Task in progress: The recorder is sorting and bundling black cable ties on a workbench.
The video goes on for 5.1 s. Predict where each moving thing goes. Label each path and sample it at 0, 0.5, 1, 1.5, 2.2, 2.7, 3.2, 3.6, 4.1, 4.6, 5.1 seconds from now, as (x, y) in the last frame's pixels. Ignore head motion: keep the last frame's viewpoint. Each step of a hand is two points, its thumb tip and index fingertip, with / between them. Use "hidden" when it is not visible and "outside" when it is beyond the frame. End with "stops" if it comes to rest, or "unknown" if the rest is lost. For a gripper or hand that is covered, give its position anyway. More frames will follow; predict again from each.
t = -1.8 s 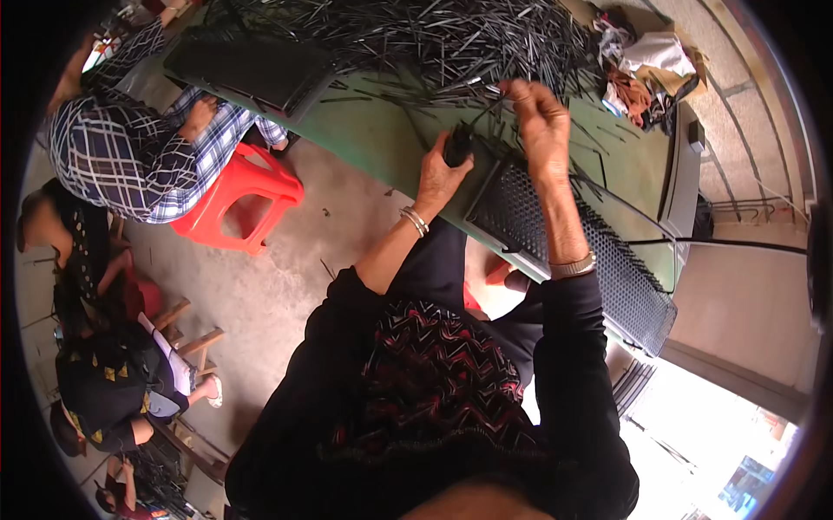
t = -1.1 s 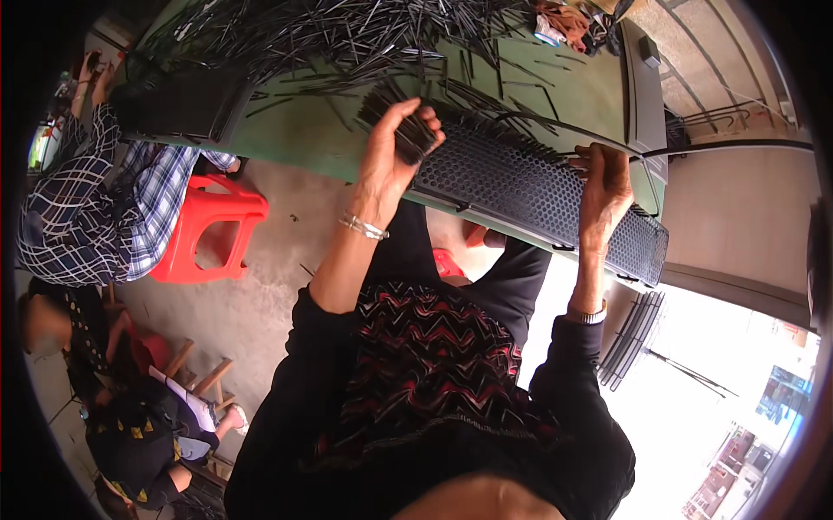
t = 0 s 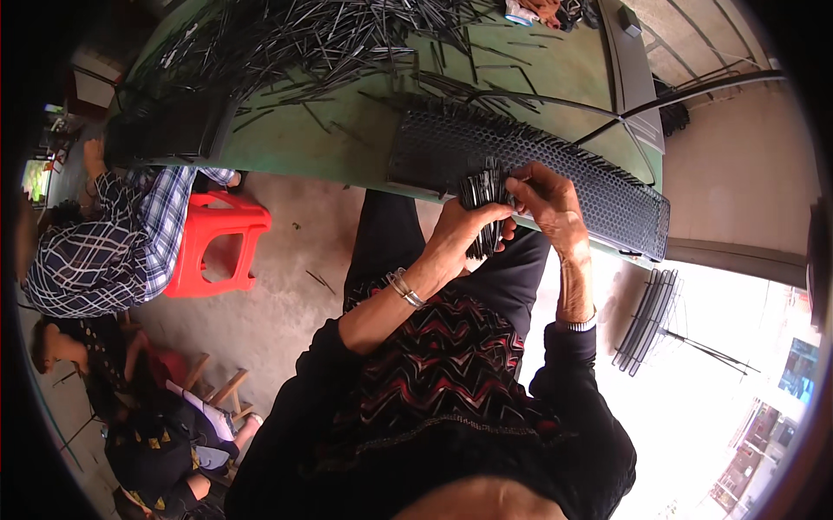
bundle of black cable ties: (484, 208) (484, 205) (478, 200) (478, 205) (484, 213) (486, 213) (488, 208) (497, 213) (498, 213) (493, 204) (504, 210)
black cable tie: hidden hidden (509, 200) (509, 202) (538, 137) (530, 132) hidden hidden hidden hidden hidden
black cable tie: hidden hidden hidden hidden hidden hidden hidden hidden hidden (544, 181) (559, 138)
left hand: (509, 207)/(512, 207) (506, 198)/(511, 200) (503, 193)/(507, 198) (504, 196)/(505, 199) (506, 204)/(510, 214) (507, 203)/(511, 211) (511, 200)/(512, 204) (520, 202)/(524, 205) (526, 210)/(524, 215) (518, 194)/(518, 198) (525, 206)/(528, 214)
right hand: (508, 182)/(508, 180) (516, 179)/(513, 177) (521, 173)/(516, 172) (530, 168)/(523, 168) (562, 126)/(561, 120) (540, 133)/(537, 123) (523, 175)/(519, 172) (569, 133)/(571, 128) (538, 166)/(543, 159) (577, 160)/(574, 155) (568, 133)/(568, 126)

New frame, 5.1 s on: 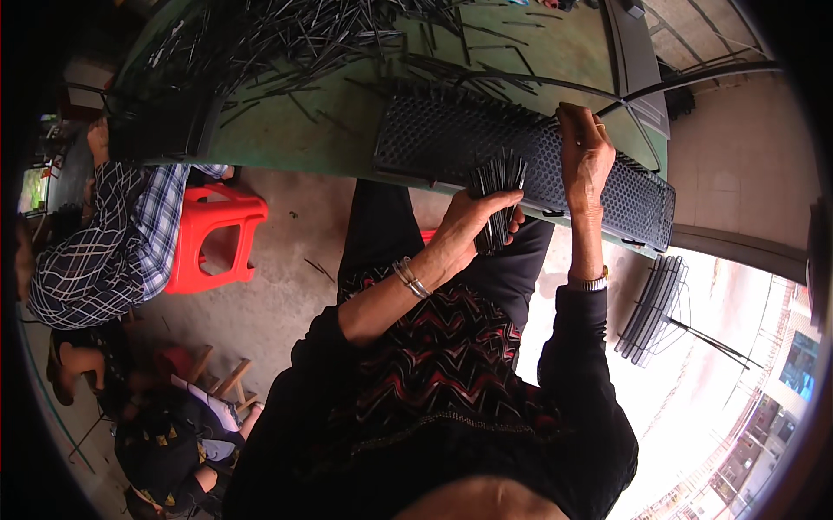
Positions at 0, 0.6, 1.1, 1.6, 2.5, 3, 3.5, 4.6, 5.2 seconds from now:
black cable tie: hidden hidden hidden (528, 181) (551, 128) (551, 122) hidden hidden hidden
right hand: (566, 116)/(566, 108) (563, 122)/(568, 108) (524, 170)/(522, 172) (553, 159)/(549, 160) (577, 119)/(576, 117) (561, 122)/(560, 114) (532, 164)/(535, 158) (592, 120)/(588, 116) (567, 122)/(566, 114)

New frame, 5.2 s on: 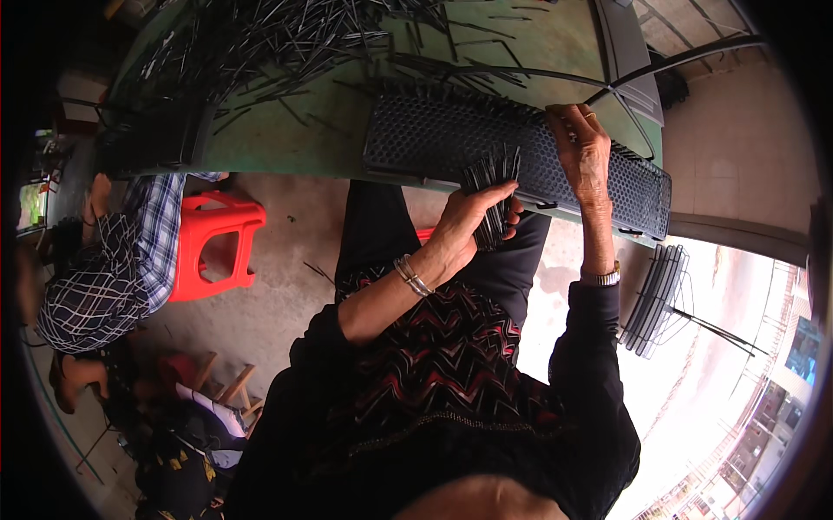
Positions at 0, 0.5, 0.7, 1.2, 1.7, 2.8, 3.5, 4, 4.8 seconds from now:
black cable tie: hidden hidden hidden (526, 176) (559, 122) hidden hidden hidden hidden
black cable tie: hidden hidden hidden hidden hidden hidden (576, 141) (569, 127) (565, 120)
left hand: (510, 183)/(519, 194) (511, 172)/(518, 182) (515, 174)/(520, 186) (518, 181)/(519, 186) (517, 186)/(524, 195) (527, 186)/(531, 192) (523, 181)/(530, 186) (526, 189)/(537, 193) (530, 184)/(531, 196)
right hand: (555, 117)/(554, 108) (539, 139)/(542, 127) (526, 157)/(523, 156) (541, 157)/(537, 155) (585, 112)/(583, 109) (533, 169)/(530, 163) (608, 132)/(601, 129) (596, 115)/(591, 111) (571, 129)/(569, 113)

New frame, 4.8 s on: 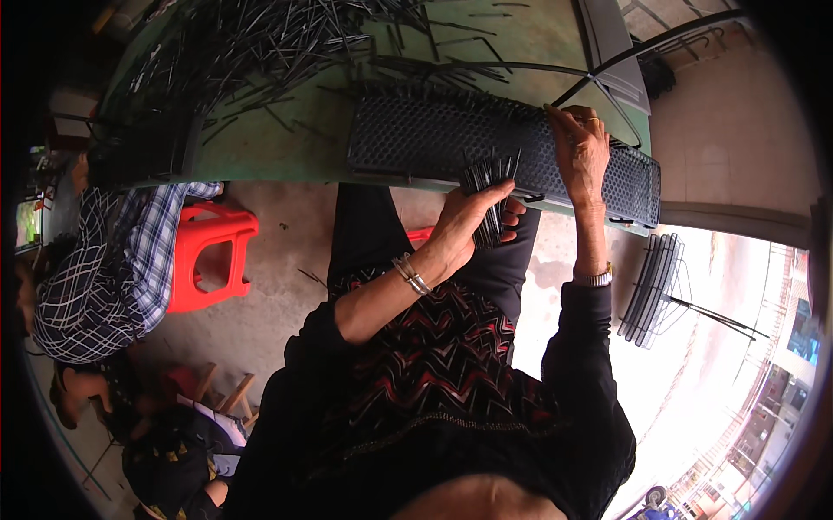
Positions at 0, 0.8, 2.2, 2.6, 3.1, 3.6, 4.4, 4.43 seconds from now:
right hand: (553, 122)/(550, 106) (531, 165)/(528, 170) (568, 113)/(565, 109) (563, 119)/(562, 113) (564, 117)/(565, 113) (559, 115)/(560, 110) (521, 173)/(522, 167) (524, 173)/(523, 168)

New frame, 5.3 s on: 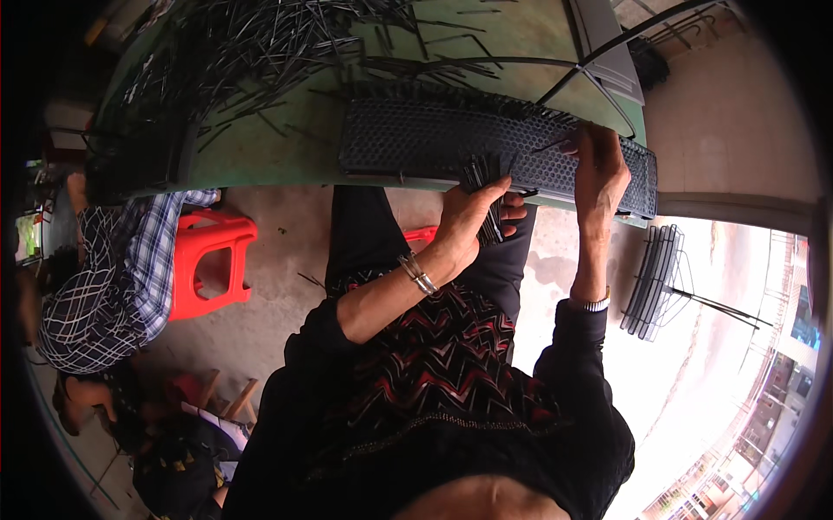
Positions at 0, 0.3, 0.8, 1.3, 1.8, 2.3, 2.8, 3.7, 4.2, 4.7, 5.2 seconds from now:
bundle of black cable ties: (485, 198) (496, 201) (496, 198) (498, 196) stops
black cable tie: (551, 146) (557, 121) (551, 118) hidden hidden hidden hidden hidden hidden hidden hidden
left hand: (507, 177)/(510, 185) (520, 184)/(521, 198) (516, 182)/(516, 195) (515, 179)/(517, 193) (516, 173)/(523, 180) (521, 175)/(524, 189) (520, 178)/(521, 186) (525, 178)/(525, 186) stops
right hand: (578, 132)/(576, 127) (579, 107)/(577, 104) (570, 104)/(569, 98) (551, 111)/(554, 100) (583, 131)/(580, 129) (578, 115)/(579, 113) (541, 151)/(539, 155) (584, 115)/(585, 111) (585, 115)/(588, 110) (571, 116)/(574, 107) (535, 160)/(531, 158)

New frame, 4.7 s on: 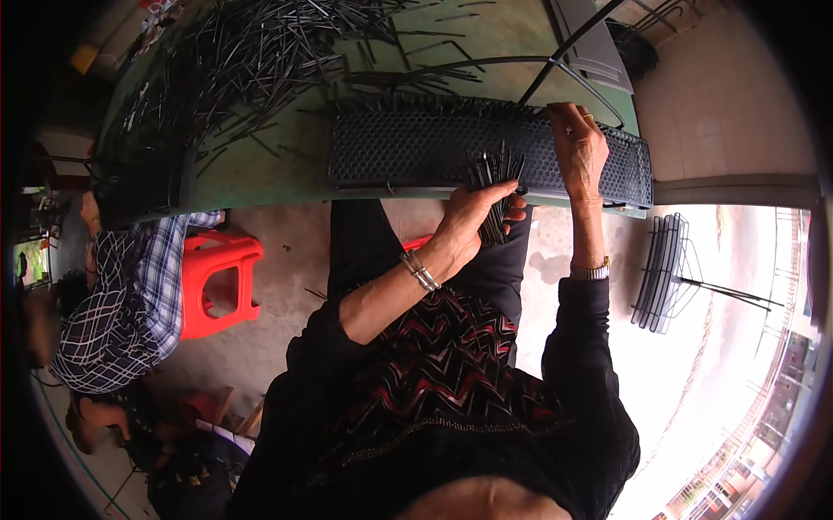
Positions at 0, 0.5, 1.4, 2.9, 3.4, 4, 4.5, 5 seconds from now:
bundle of black cable ties: (495, 194) (489, 196) (488, 202) (506, 206) (509, 209) stops
left hand: (514, 182)/(516, 189) (513, 182)/(517, 185) (506, 181)/(515, 186) (530, 191)/(528, 203) (533, 194)/(534, 206) (535, 193)/(534, 204) (535, 188)/(541, 193) (528, 185)/(532, 192)
right hand: (556, 113)/(558, 104) (521, 162)/(518, 160) (560, 106)/(559, 100) (572, 107)/(572, 102) (570, 108)/(570, 102) (555, 138)/(558, 125) (580, 114)/(580, 110) (563, 111)/(564, 107)

